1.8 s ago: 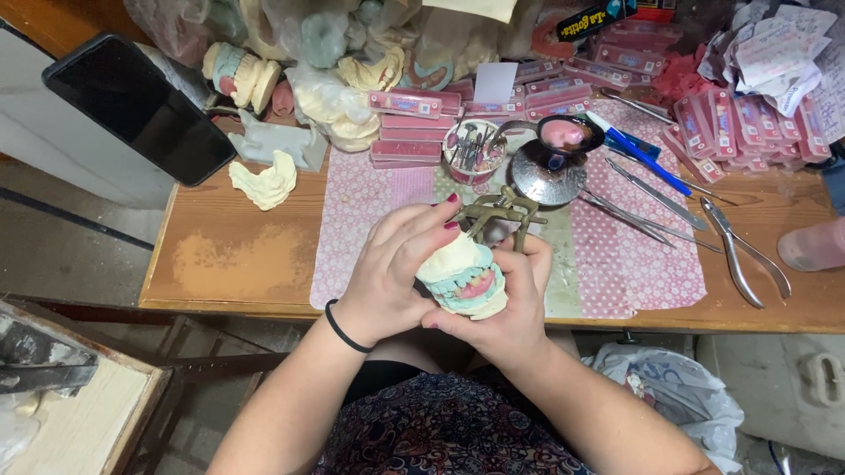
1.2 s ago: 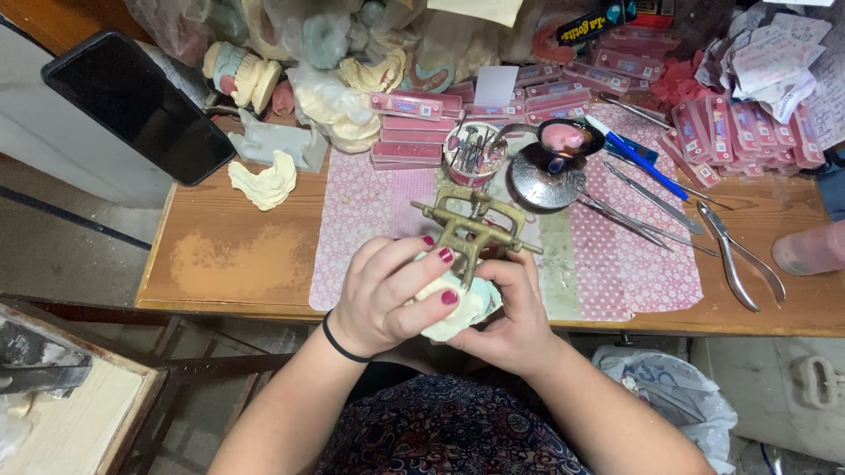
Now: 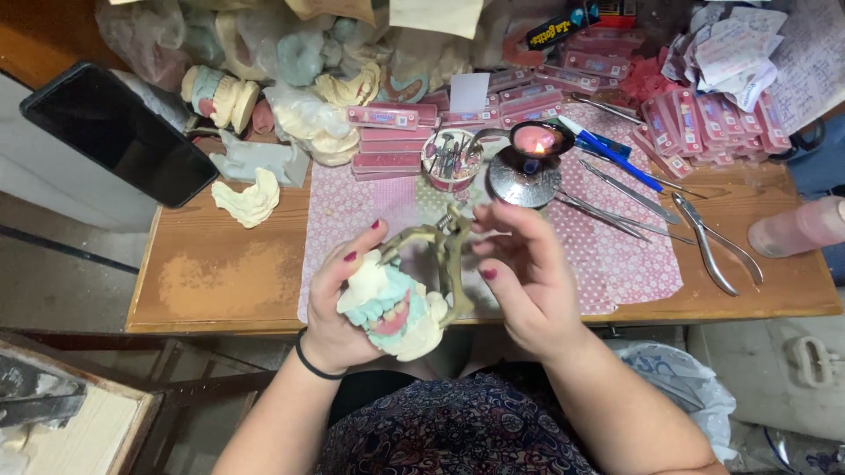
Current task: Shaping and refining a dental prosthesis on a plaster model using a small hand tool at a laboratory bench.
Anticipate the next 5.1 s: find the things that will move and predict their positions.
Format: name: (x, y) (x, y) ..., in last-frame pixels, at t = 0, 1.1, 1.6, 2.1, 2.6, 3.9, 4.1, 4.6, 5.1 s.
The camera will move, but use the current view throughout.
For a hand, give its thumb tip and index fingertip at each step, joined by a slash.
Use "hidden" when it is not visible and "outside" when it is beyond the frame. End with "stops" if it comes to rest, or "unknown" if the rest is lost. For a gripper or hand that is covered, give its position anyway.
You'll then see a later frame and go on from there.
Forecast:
plaster dental model on brass articulator: (400, 296) (419, 317) (415, 319) (409, 313) (416, 313) (445, 277) stops
left hand: (423, 323)/(361, 258) (426, 333)/(384, 272) (434, 336)/(389, 272) (390, 340)/(385, 254) (422, 330)/(380, 264) (458, 314)/(432, 231) (464, 309)/(434, 232) (431, 287)/(437, 213) (436, 277)/(441, 225)
right hand: (485, 265)/(497, 205) (496, 295)/(487, 264) (493, 305)/(488, 273) (490, 314)/(487, 282) (500, 267)/(493, 237) (478, 308)/(451, 233) (475, 314)/(455, 233) (472, 311)/(457, 227) (471, 321)/(455, 231)

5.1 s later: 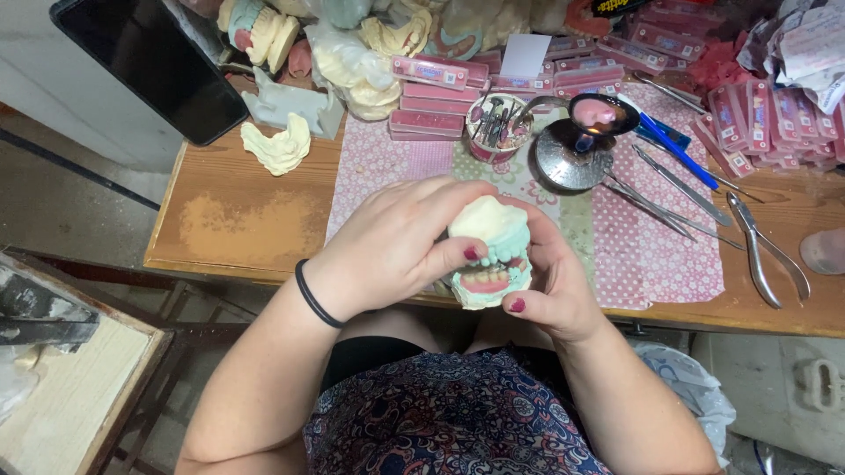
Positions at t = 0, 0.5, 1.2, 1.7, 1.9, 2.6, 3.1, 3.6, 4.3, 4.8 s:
plaster dental model on brass articulator: (490, 252) (484, 250) (484, 239) (479, 244) (480, 246) (478, 249) (482, 245) (461, 197) (449, 197) (448, 198)
left hand: (484, 248)/(490, 195) (474, 236)/(489, 199) (463, 225)/(499, 189) (443, 239)/(499, 196) (443, 238)/(499, 198) (434, 250)/(496, 207) (446, 257)/(497, 195) (447, 181)/(468, 122) (430, 189)/(446, 127) (432, 191)/(445, 130)
right hand: (508, 301)/(498, 204) (507, 293)/(496, 203) (493, 293)/(520, 209) (460, 306)/(540, 231) (461, 306)/(543, 235) (449, 298)/(532, 238) (455, 309)/(537, 232) (465, 263)/(487, 218) (460, 250)/(474, 241) (459, 250)/(471, 244)

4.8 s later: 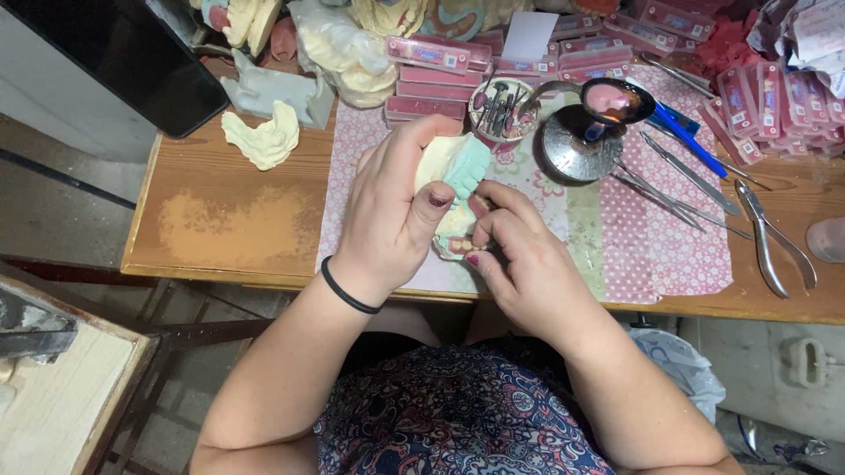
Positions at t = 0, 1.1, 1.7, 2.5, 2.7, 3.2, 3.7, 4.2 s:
plaster dental model on brass articulator: (456, 195) (435, 196) (459, 244) (486, 239) (489, 242) (432, 205) (415, 197) (409, 186)
round metal alcohol burner: (578, 145) (578, 145) (578, 145) (578, 145) (578, 145) (578, 145) (580, 156) (585, 164)
left hand: (445, 193)/(453, 121) (371, 164)/(427, 113) (446, 246)/(489, 199) (507, 279)/(507, 194) (499, 283)/(510, 198) (458, 248)/(442, 160) (446, 253)/(421, 145) (434, 235)/(407, 135)
right hand: (466, 249)/(478, 242) (494, 278)/(515, 186) (472, 307)/(515, 175) (520, 285)/(516, 178) (518, 287)/(513, 181) (596, 191)/(637, 161) (562, 196)/(617, 130) (583, 229)/(583, 222)

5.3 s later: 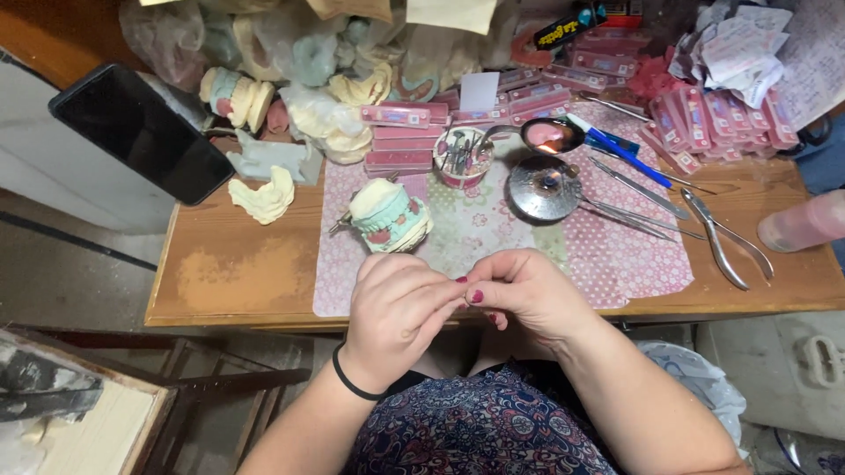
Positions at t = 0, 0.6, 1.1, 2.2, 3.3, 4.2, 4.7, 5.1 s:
small artificial tooth: (465, 296) (415, 336) (283, 450) hidden hidden outside outside outside
corded rotary dental handpiece: hidden hidden outside outside (192, 419) outside outside outside
left hand: (461, 294)/(464, 289) (413, 335)/(413, 324) outside/(257, 461) outside outside outside outside outside
right hand: (462, 295)/(464, 293) (418, 332)/(422, 332) (307, 432)/(323, 416) outside (177, 400)/(193, 426) outside/(216, 455) outside/(224, 442) (180, 472)/(231, 439)

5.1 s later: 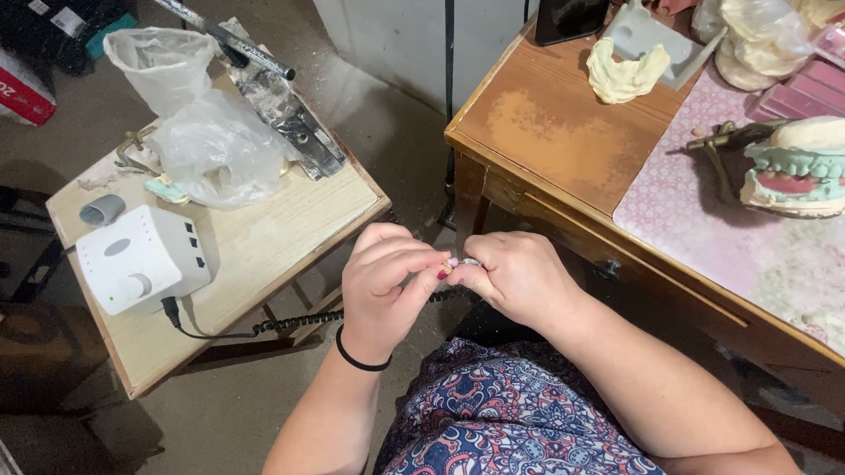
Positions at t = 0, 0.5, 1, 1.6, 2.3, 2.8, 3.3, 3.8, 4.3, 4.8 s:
corded rotary dental handpiece: (475, 263) (477, 264) (476, 263) (477, 263) (480, 263) (481, 266) (479, 262) (481, 261) (494, 252) (439, 279)
left hand: (443, 259)/(446, 259) (446, 259)/(446, 259) (446, 259)/(446, 261) (449, 259)/(449, 259) (456, 261)/(455, 256) (452, 263)/(453, 260) (453, 264)/(456, 261) (453, 259)/(454, 259) (449, 258)/(450, 253) (412, 295)/(411, 288)
right hand: (449, 267)/(476, 269) (450, 273)/(477, 267) (450, 268)/(475, 267) (453, 265)/(475, 273) (455, 262)/(476, 278) (454, 265)/(479, 275) (452, 270)/(483, 272) (455, 267)/(480, 270) (454, 256)/(456, 263) (428, 281)/(428, 288)

